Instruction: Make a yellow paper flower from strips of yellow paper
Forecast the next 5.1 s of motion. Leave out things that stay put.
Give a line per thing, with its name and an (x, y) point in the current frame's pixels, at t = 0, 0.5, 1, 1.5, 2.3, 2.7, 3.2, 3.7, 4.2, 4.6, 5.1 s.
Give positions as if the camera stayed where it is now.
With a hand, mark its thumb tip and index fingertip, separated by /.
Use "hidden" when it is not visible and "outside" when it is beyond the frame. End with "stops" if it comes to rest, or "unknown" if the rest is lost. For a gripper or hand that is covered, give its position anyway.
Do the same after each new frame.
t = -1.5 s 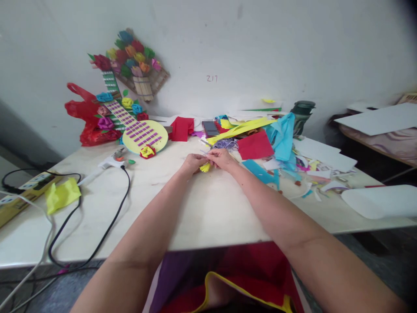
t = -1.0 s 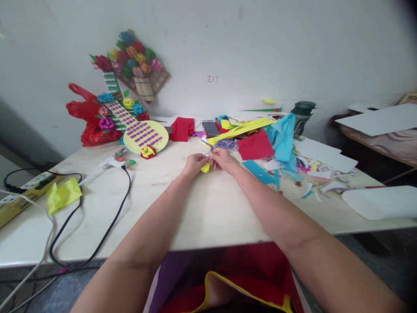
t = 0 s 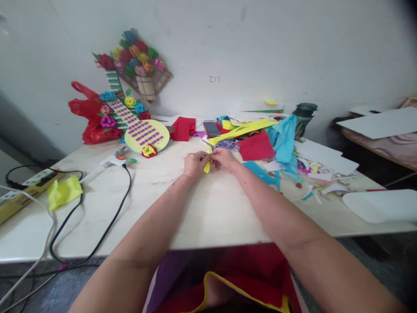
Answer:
folded yellow paper: (208, 163) (206, 163) (204, 161) (203, 160) (202, 160) (202, 160) (203, 159) (201, 158) (201, 157) (199, 158) (202, 161)
thin purple string: (210, 156) (207, 159) (205, 157) (204, 157) (203, 156) (204, 156) (204, 155) (202, 156) (203, 156) (203, 158) (203, 160)
left hand: (208, 157)/(208, 158) (209, 158)/(205, 160) (205, 157)/(201, 159) (205, 156)/(202, 158) (205, 154)/(203, 158) (205, 154)/(202, 158) (203, 153)/(199, 156) (201, 152)/(198, 155) (197, 151)/(195, 154) (195, 151)/(193, 155) (196, 148)/(191, 156)

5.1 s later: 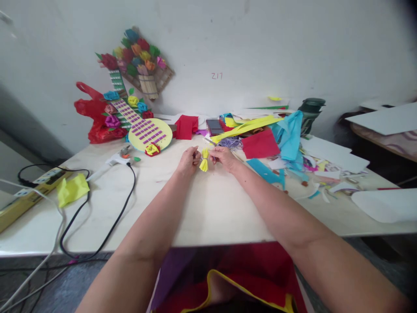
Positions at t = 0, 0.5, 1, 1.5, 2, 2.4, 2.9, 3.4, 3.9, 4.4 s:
folded yellow paper: (205, 159) (207, 160) (207, 164) (212, 164) (211, 167) (211, 167) (213, 163) (213, 164) (210, 162) (205, 163)
left hand: (199, 146)/(193, 154) (202, 149)/(194, 155) (203, 149)/(197, 156) (195, 144)/(192, 152) (195, 142)/(194, 149) (201, 144)/(203, 149) (194, 141)/(194, 148) (207, 156)/(204, 158) (207, 153)/(203, 155) (203, 155)/(204, 154)
right hand: (209, 152)/(212, 157) (211, 151)/(215, 157) (209, 150)/(211, 155) (209, 151)/(212, 157) (207, 160)/(205, 158) (204, 156)/(208, 160) (210, 148)/(212, 152) (210, 149)/(212, 153) (209, 151)/(212, 153) (207, 156)/(209, 152)

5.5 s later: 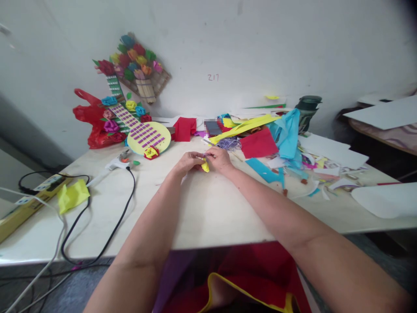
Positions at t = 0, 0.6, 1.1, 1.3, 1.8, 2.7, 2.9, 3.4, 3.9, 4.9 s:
folded yellow paper: (205, 165) (207, 164) (208, 164) (210, 165) (208, 163) (207, 163) (208, 165) (206, 159) (204, 152) (208, 159)
left hand: (207, 163)/(206, 158) (206, 161)/(205, 162) (205, 159)/(204, 159) (206, 160)/(205, 161) (204, 158)/(201, 159) (206, 155)/(203, 160) (206, 156)/(202, 160) (199, 152)/(192, 156) (194, 150)/(188, 153) (199, 152)/(200, 153)
right hand: (208, 156)/(203, 156) (205, 157)/(202, 156) (205, 157)/(203, 155) (205, 157)/(203, 155) (205, 156)/(204, 154) (206, 157)/(204, 154) (206, 157)/(204, 153) (210, 151)/(212, 156) (215, 144)/(218, 152) (206, 148)/(207, 155)

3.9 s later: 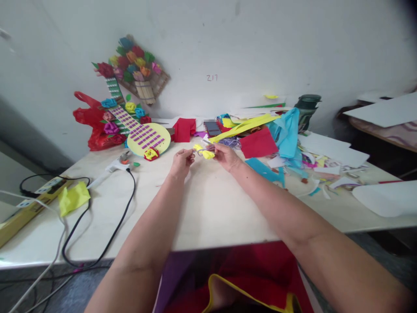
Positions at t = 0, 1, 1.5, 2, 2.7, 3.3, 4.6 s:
folded yellow paper: (204, 152) (207, 160) (206, 154) (208, 143) (197, 150) (192, 146) (189, 145)
black-handled scissors: (211, 144) (211, 144) (211, 144) (211, 144) (211, 144) (211, 144) (218, 153)
left hand: (193, 150)/(188, 154) (199, 153)/(199, 154) (196, 149)/(195, 152) unknown
right hand: (214, 144)/(218, 152) (206, 148)/(207, 156) (207, 154)/(209, 158) (211, 151)/(211, 148) (222, 142)/(219, 145) (225, 150)/(221, 148) (227, 152)/(223, 152)

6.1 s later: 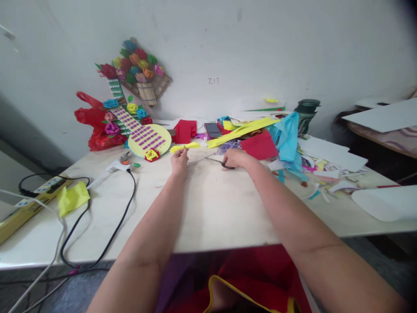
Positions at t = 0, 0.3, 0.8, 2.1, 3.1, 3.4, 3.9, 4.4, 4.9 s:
folded yellow paper: (184, 147) (186, 149) (198, 156) (197, 159) (197, 156) (196, 155) (198, 155) (198, 154) (196, 151)
black-handled scissors: (222, 163) (225, 161) (218, 162) (214, 161) (212, 161) (211, 161) (209, 160) stops
left hand: (188, 148)/(188, 151) (190, 150)/(190, 154) (198, 159)/(197, 161) (194, 156)/(194, 158) (194, 153)/(193, 155) (194, 153)/(192, 155) (197, 152)/(196, 155) (198, 152)/(196, 155) (195, 148)/(194, 153)
right hand: (225, 169)/(225, 165) (223, 166)/(225, 167) (214, 163)/(218, 167) (212, 156)/(214, 167) (210, 156)/(211, 168) (210, 156)/(210, 167) (208, 156)/(209, 166) (207, 157)/(208, 165) (204, 160)/(206, 166)

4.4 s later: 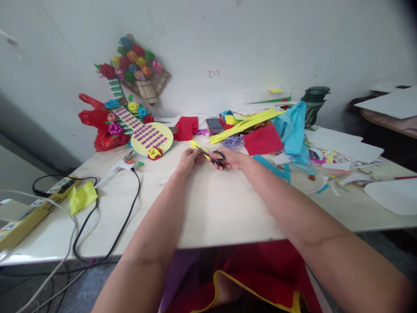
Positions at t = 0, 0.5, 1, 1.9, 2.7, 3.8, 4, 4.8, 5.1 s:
folded yellow paper: (200, 150) (198, 147) (200, 148) (201, 148) hidden (190, 141) (194, 141) (193, 144) (198, 144)
black-handled scissors: (210, 156) (209, 155) (209, 153) (207, 151) (209, 148) (221, 154) (220, 157) stops
thin purple string: (199, 154) (198, 153) (198, 150) (200, 149) hidden (203, 152) (204, 153) (205, 147) (208, 145)
right hand: (208, 153)/(210, 161) (206, 156)/(208, 162) (208, 150)/(207, 159) (205, 147)/(206, 157) (205, 147)/(209, 153) (220, 160)/(224, 159) (222, 160)/(221, 158) (237, 128)/(233, 130) (244, 138)/(244, 135)

